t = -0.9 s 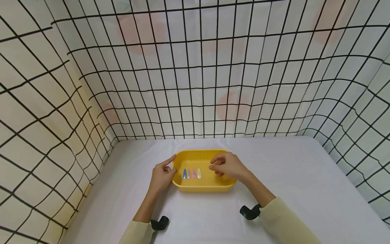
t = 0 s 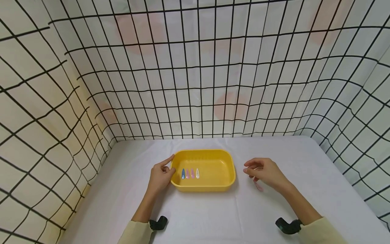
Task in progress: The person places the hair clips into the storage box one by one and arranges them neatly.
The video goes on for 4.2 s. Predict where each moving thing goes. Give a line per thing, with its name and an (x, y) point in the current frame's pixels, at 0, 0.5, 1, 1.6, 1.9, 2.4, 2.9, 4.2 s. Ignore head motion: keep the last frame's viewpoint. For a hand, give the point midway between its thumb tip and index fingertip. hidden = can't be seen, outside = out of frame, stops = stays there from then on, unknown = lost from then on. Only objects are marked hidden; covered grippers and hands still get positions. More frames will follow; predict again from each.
pink hair clip: (259, 187) (259, 187) (257, 184) (257, 182) (259, 182) (261, 181) (257, 178) (229, 162)
right hand: (247, 168) (256, 176) (259, 184) (260, 186) (261, 186) (262, 183) (259, 177) (231, 162)

